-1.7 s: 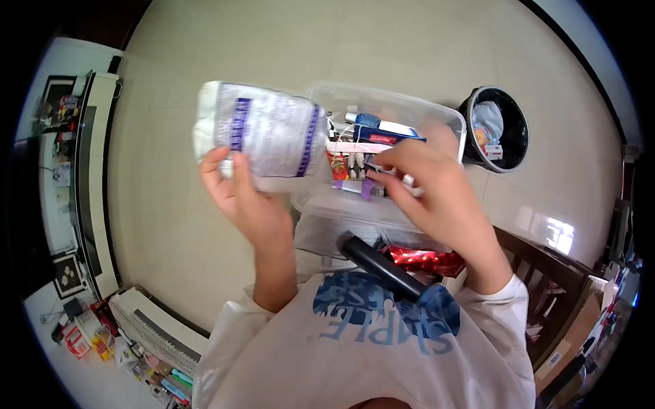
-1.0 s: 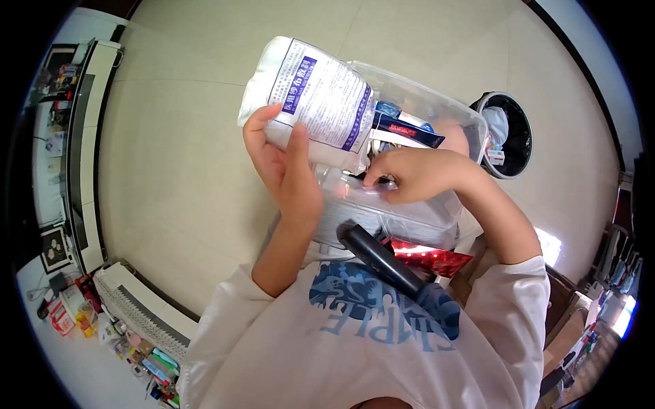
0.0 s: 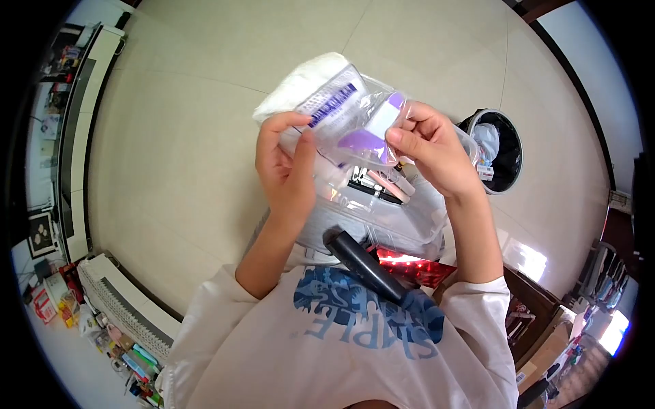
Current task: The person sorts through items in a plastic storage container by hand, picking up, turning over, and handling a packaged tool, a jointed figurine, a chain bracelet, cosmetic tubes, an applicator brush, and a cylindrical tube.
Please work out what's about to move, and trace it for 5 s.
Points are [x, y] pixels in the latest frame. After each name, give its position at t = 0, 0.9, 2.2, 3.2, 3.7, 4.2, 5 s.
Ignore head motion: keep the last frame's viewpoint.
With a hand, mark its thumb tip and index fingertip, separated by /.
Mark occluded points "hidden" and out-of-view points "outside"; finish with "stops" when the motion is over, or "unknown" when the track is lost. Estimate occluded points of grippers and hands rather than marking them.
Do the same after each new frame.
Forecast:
white gauze packet with purple print: [312, 104] [332, 107] [328, 113] [327, 115] [328, 116] [322, 117] [307, 111]
purple and white tool in clear bag: [377, 128] [376, 120] [363, 135] [364, 139] [400, 113] [302, 127] [280, 126]
black and white jointed figurine: [360, 176] [360, 176] [360, 176] [360, 176] [360, 176] [360, 176] [364, 156]
left hand: [308, 137]/[306, 121] [342, 138]/[335, 132] [342, 144]/[335, 130] [332, 144]/[328, 134] [333, 148]/[336, 132] [299, 133]/[304, 122] [284, 138]/[278, 119]
right hand: [391, 136]/[389, 130] [403, 125]/[395, 113] [398, 157]/[384, 151] [390, 154]/[383, 144] [428, 123]/[417, 128] [378, 140]/[369, 129] [373, 182]/[359, 170]

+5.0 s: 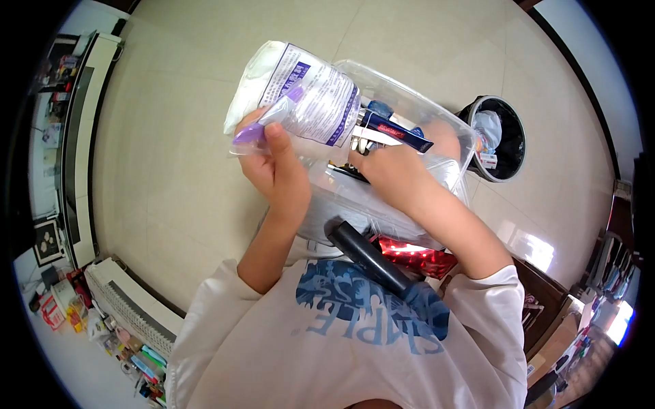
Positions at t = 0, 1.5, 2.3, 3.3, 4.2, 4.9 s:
purple and white tool in clear bag: [271, 116] [266, 112] [269, 110] [267, 110] [264, 108] [259, 111]
black and white jointed figurine: [361, 144] [413, 104] [438, 113] [408, 114] [396, 116] [366, 168]
left hand: [274, 126]/[269, 108] [265, 125]/[262, 107] [263, 128]/[256, 108] [256, 127]/[255, 109] [256, 124]/[256, 105] [252, 130]/[251, 109]
right hand: [372, 170]/[357, 159] [465, 90]/[453, 91] [488, 106]/[478, 110] [457, 100]/[408, 104] [393, 126]/[386, 98] [374, 173]/[373, 144]

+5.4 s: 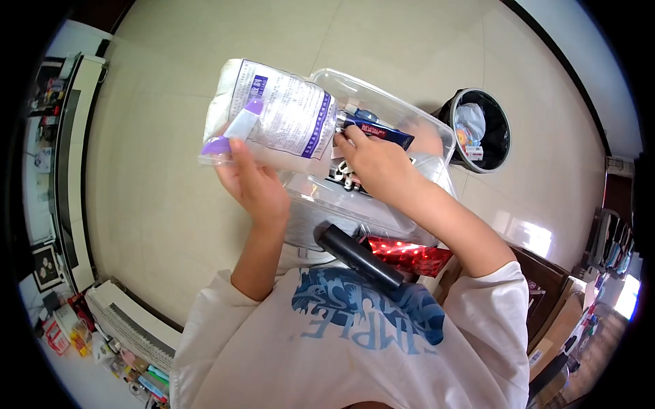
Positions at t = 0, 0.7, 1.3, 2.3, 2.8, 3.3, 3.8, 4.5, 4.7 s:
white gauze packet with purple print: [274, 113] [270, 118] [272, 110] [280, 112] [270, 112] [353, 121] [331, 115] stops
purple and white tool in clear bag: [238, 127] [227, 127] [229, 120] [238, 123] [239, 123] [345, 128] hidden hidden hidden
black and white jointed figurine: [347, 174] [360, 160] [518, 140] hidden hidden hidden hidden hidden hidden
silver chain bracelet: hidden hidden hidden hidden hidden [453, 113] [440, 111] [408, 132] [403, 137]
left hand: [232, 144]/[229, 126] [222, 141]/[225, 121] [222, 134]/[226, 118] [230, 136]/[234, 118] [226, 140]/[226, 125] [335, 135]/[301, 83] [409, 143]/[418, 118] [371, 143]/[385, 132] [376, 151]/[385, 149]
right hand: [359, 169]/[342, 136] [378, 168]/[378, 159] [516, 126]/[516, 133] [355, 158]/[352, 150] [386, 141]/[395, 140] [497, 64]/[492, 78] [487, 56]/[477, 62] [476, 96]/[467, 97] [474, 100]/[465, 100]

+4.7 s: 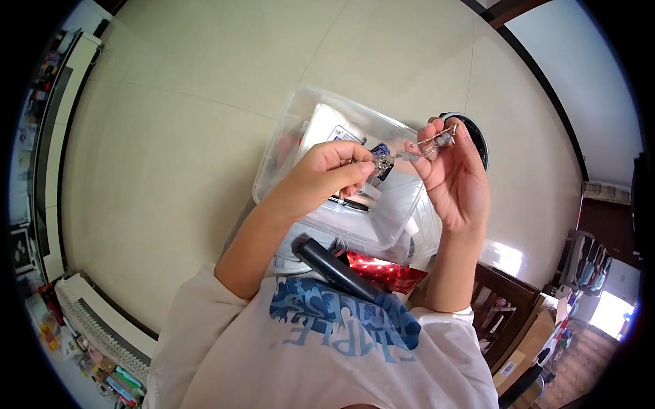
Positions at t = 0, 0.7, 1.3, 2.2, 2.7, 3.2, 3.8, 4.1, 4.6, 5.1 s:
silver chain bracelet: [395, 157] [379, 156] [369, 160] [371, 161] [371, 167] [373, 169] [372, 168] [366, 172] [368, 162] [365, 188]
left hand: [369, 169]/[376, 167] [374, 172]/[370, 170] [366, 170]/[365, 171] [366, 169]/[365, 172] [363, 168]/[364, 172] [363, 170]/[363, 176] [363, 170]/[361, 171] [354, 160]/[353, 167] [330, 132]/[344, 140] [353, 152]/[361, 145]
right hand: [464, 129]/[456, 129] [397, 167]/[402, 150] [380, 169]/[385, 162] [371, 173]/[380, 168] [389, 169]/[392, 170] [396, 167]/[390, 168] [391, 173]/[395, 169] [405, 169]/[402, 166] [434, 196]/[426, 191] [417, 253]/[406, 246]

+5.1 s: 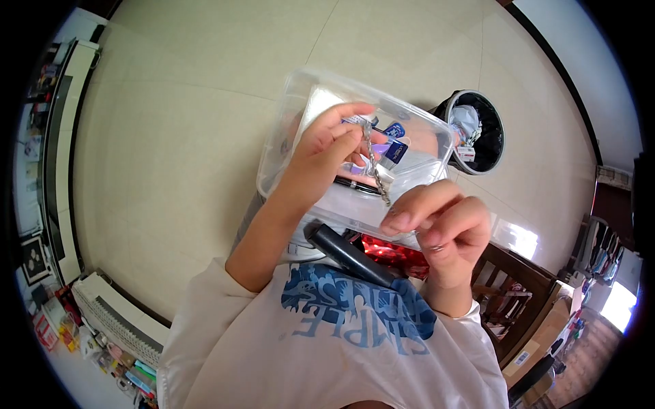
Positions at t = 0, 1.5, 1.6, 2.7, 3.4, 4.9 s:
silver chain bracelet: [376, 172] [413, 160] [412, 163] [417, 147] [417, 142] [425, 133]
left hand: [362, 132]/[370, 124] [368, 154]/[385, 152] [366, 152]/[383, 150] [363, 132]/[374, 127] [342, 115]/[347, 108] [336, 119]/[334, 104]
right hand: [433, 246]/[421, 238] [441, 159]/[452, 140] [431, 170]/[442, 148] [466, 165]/[461, 171] [469, 170]/[465, 166] [503, 162]/[507, 152]

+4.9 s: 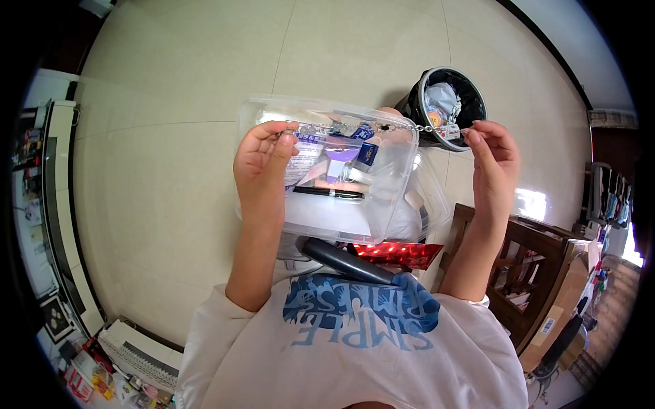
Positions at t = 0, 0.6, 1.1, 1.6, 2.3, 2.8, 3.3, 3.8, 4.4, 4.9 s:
silver chain bracelet: [379, 128] [397, 130] [401, 134] [397, 135] [392, 136] [398, 134] [401, 137] [393, 138] [345, 186] [365, 191]
left hand: [287, 138]/[283, 123] [306, 143]/[304, 134] [310, 147]/[307, 136] [308, 147]/[302, 137] unknown
right hand: [473, 136]/[476, 123] [478, 121]/[477, 112] [480, 123]/[480, 112] [478, 123]/[477, 114] [476, 126]/[474, 118] [494, 134]/[493, 124] [505, 144]/[505, 133] [503, 141]/[501, 133] [362, 199]/[356, 176] [378, 208]/[374, 192]

